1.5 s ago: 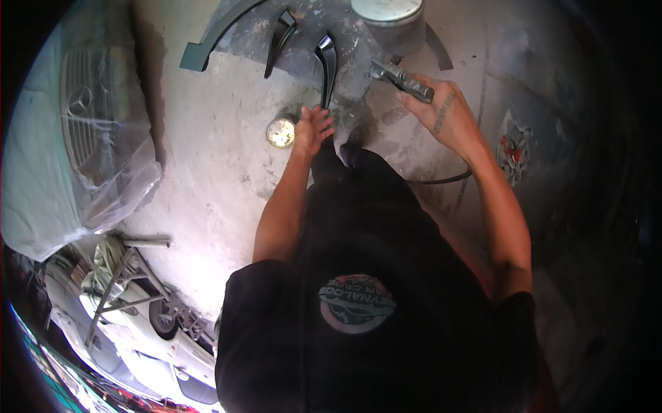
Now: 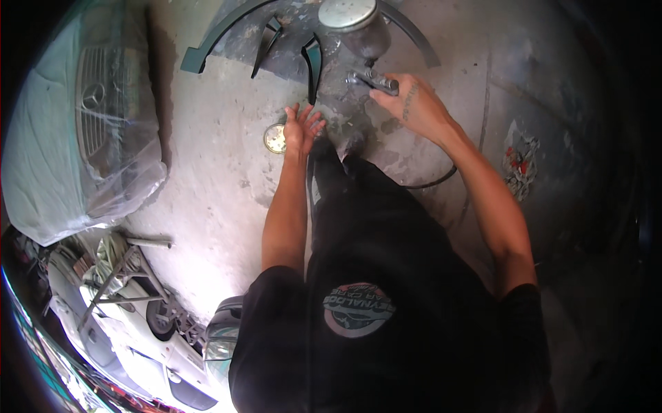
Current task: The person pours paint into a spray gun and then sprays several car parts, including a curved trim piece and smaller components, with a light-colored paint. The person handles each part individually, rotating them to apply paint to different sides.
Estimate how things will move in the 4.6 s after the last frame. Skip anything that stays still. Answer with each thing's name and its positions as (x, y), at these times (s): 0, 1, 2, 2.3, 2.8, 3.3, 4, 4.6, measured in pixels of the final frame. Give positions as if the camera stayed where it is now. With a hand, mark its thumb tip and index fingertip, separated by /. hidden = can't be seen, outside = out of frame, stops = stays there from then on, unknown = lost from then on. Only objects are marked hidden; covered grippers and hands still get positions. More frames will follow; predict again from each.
spray gun with paint cup: (366, 68) (385, 99) (358, 127) (320, 150) (245, 133) (249, 118) (211, 79) (192, 61)
air hose: (434, 183) (446, 199) hidden hidden (263, 218) (237, 195) (182, 164) (139, 150)
left hand: (285, 107)/(296, 105) (278, 118)/(290, 115) (278, 158)/(288, 158) (262, 163)/(273, 163) (176, 195)/(188, 194) (164, 144)/(178, 144) (162, 83)/(170, 91) (151, 18)/(158, 26)
right hand: (376, 89)/(384, 84) (394, 129)/(400, 122) (365, 158)/(369, 144) (326, 182)/(333, 168) (244, 165)/(259, 154) (234, 147)/(253, 141) (183, 92)/(204, 95) (172, 55)/(188, 65)

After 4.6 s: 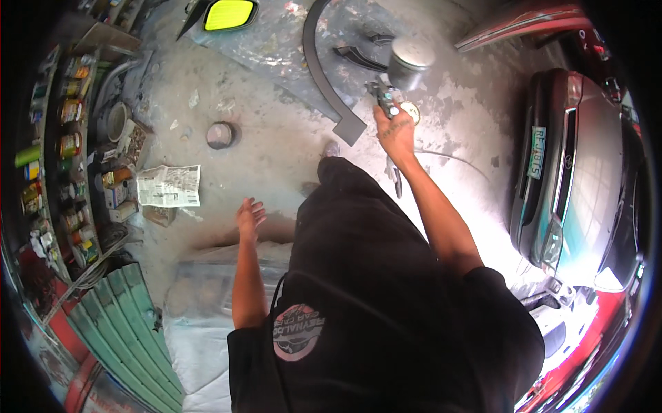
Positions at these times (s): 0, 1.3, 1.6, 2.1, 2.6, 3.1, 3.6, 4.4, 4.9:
spray gun with paint cup: (391, 89) (394, 134) (375, 160) (391, 184) (379, 202) (415, 182) (359, 213) (310, 184) (266, 110)
air hose: (455, 160) (347, 216) (465, 153) (439, 193) (428, 215) (437, 223) (385, 245) (303, 213) (294, 193)
left hand: (246, 198)/(254, 199) (256, 166)/(255, 165) (256, 163)/(256, 161) (261, 170)/(261, 166) (255, 187)/(254, 181) (257, 188)/(256, 182) (248, 177)/(249, 171) (203, 130)/(205, 130) (198, 145)/(200, 148)
right hand: (373, 108)/(381, 105) (371, 149)/(373, 156) (354, 173)/(358, 179) (376, 201)/(382, 199) (375, 222)/(381, 214) (399, 198)/(407, 191) (343, 225)/(353, 221) (283, 181)/(292, 186) (242, 127)/(260, 128)

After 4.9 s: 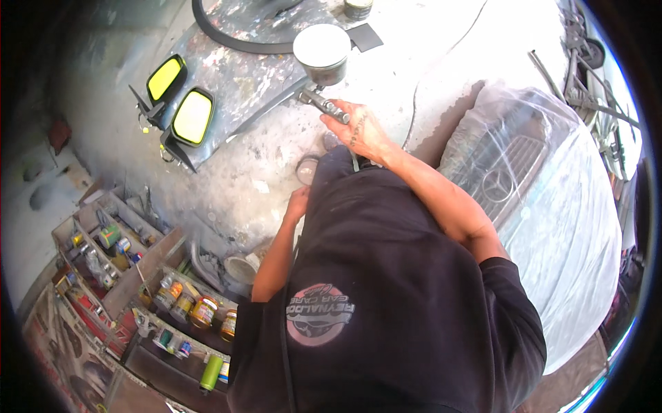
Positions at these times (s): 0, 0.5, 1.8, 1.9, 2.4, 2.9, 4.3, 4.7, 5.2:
spray gun with paint cup: (319, 91) (455, 65) (422, 77) (422, 71) (384, 53) (373, 59) (318, 89) (234, 81) (232, 92)
air hose: (416, 101) (469, 17) (380, 68) (389, 70) (400, 152) (378, 153) (304, 182) (246, 175) (239, 180)
left hand: (311, 188)/(314, 189) (296, 175)/(300, 173) (325, 166)/(341, 156) (316, 160)/(329, 150) (273, 148)/(277, 144) (273, 150)/(276, 147) (301, 191)/(318, 182) (254, 185)/(263, 176) (251, 188)/(258, 180)
right hand: (327, 118)/(333, 105) (438, 77)/(441, 84) (396, 86)/(401, 98) (397, 83)/(404, 93) (372, 75)/(380, 81) (360, 80)/(367, 79) (293, 108)/(302, 114) (220, 98)/(230, 100) (220, 107)/(231, 112)

